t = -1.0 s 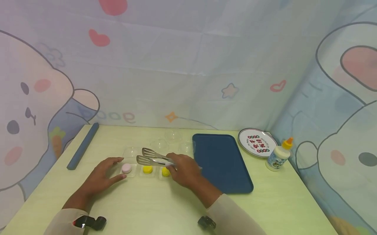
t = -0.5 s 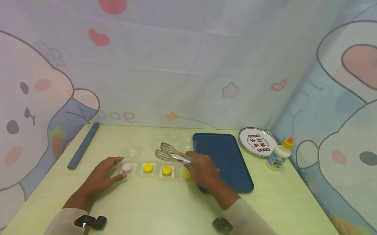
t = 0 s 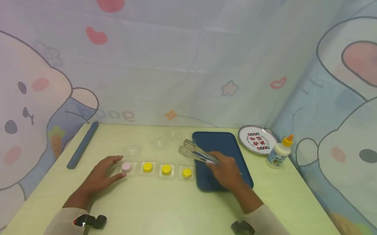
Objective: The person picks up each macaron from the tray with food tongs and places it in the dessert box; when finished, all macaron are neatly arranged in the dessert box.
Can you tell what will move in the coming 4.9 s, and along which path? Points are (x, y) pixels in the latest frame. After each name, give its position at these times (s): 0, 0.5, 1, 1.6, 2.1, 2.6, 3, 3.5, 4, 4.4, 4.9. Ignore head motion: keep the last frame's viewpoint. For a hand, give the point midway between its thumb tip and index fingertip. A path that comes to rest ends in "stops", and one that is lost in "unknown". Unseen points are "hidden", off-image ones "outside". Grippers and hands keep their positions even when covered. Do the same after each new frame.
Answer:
metal food tongs: (209, 159) (229, 161) (244, 163) (257, 164) (269, 165) (273, 168) (274, 169) (273, 171) stops
left hand: (127, 163) (126, 161) (126, 161) (126, 160) (126, 160) (126, 160) (126, 159) (126, 160) (126, 159) (128, 153) (144, 147)
right hand: (205, 156) (224, 158) (236, 160) (249, 159) (259, 160) (265, 164) (265, 165) (264, 167) (264, 166) (258, 162) (233, 153)

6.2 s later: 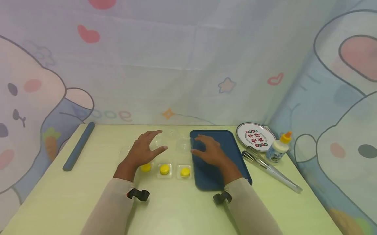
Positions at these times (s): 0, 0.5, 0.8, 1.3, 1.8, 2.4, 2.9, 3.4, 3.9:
left hand: (165, 138) (175, 142) (177, 145) (179, 147) (180, 147) (178, 141) (176, 139) (172, 138) (173, 144)

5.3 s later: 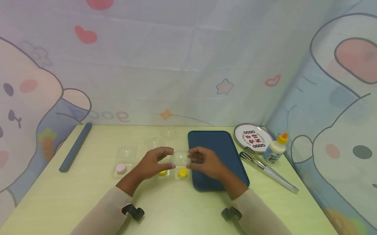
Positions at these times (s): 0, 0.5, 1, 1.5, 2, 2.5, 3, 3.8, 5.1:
clear plastic dome lid: (181, 158) (183, 163) (184, 168) stops
left hand: (174, 156) (176, 160) (177, 165) (178, 166) (177, 167) (178, 166) (178, 167) (178, 163) (159, 142)
right hand: (186, 157) (188, 160) (187, 164) (188, 165) (187, 166) (187, 166) (187, 168) (187, 165) (180, 152)

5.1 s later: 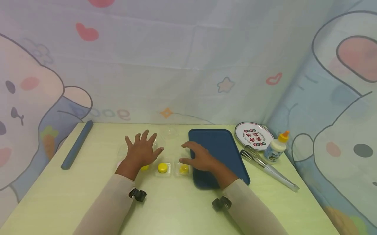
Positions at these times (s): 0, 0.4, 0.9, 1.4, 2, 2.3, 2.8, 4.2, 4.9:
clear plastic dome lid: (155, 141) (155, 141) (155, 141) (157, 141) (158, 141) (162, 139) (165, 142) (170, 153) (165, 157)
left hand: (160, 140) (157, 138) (155, 140) (155, 139) (156, 138) (158, 137) (160, 138) (162, 147) (160, 155)
right hand: (180, 150) (175, 145) (167, 143) (163, 142) (164, 141) (168, 139) (172, 140) (177, 150) (173, 156)

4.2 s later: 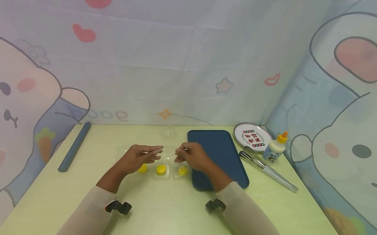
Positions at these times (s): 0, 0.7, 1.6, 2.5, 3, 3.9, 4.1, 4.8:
clear plastic dome lid: (168, 155) (164, 158) (162, 164) (161, 168) stops
left hand: (161, 148) (159, 156) (159, 161) (159, 166) (159, 166) (159, 165) (159, 163) (161, 148)
right hand: (176, 152) (171, 157) (168, 161) (167, 165) (167, 165) (168, 165) (168, 163) (170, 151)

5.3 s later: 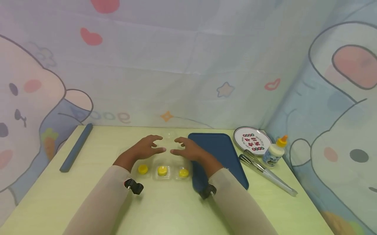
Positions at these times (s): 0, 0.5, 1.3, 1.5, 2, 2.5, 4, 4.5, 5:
clear plastic dome lid: (168, 135) (168, 135) (168, 135) (169, 136) (171, 137) (171, 140) (162, 147) (153, 149) (147, 156)
left hand: (165, 142) (165, 139) (163, 137) (164, 137) (164, 138) (164, 137) (155, 143) (150, 145) (145, 154)
right hand: (173, 144) (172, 140) (173, 138) (173, 138) (177, 137) (178, 137) (169, 143) (161, 149) (154, 155)

